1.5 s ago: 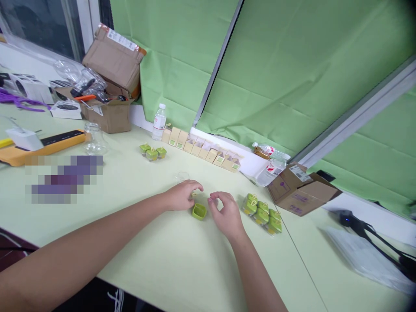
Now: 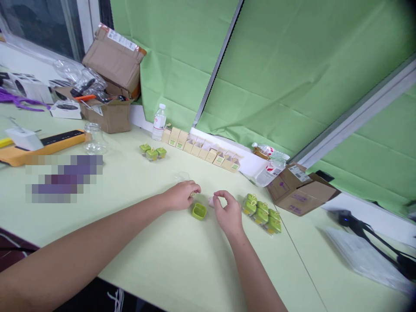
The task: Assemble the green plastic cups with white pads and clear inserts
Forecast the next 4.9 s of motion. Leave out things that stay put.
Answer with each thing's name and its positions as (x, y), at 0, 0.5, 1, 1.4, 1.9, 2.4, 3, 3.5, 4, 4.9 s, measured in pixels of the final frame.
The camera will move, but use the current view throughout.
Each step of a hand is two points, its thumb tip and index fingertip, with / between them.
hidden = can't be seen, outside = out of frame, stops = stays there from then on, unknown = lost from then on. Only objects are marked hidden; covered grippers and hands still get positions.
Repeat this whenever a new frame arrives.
green plastic cup: (199, 211) (199, 211) (200, 206) (199, 211) (201, 201) (200, 206) (199, 206) (204, 198) stops
small white pad: hidden (206, 193) (215, 192) (217, 191) hidden hidden hidden hidden hidden hidden
left hand: (191, 198)/(201, 195) (208, 194)/(209, 190) (209, 214)/(210, 197) (202, 223)/(204, 208) (203, 210)/(208, 201) (203, 213)/(206, 206) (203, 211)/(206, 206) (207, 205)/(210, 196) (207, 203)/(211, 196) (208, 188)/(202, 198)
right hand: (217, 196)/(215, 196) (210, 197)/(208, 195) (216, 195)/(215, 193) (217, 193)/(217, 190) (207, 204)/(202, 204) (207, 208)/(200, 210) (205, 204)/(200, 209) (207, 199)/(209, 194) (205, 198)/(204, 194) (204, 200)/(204, 192)

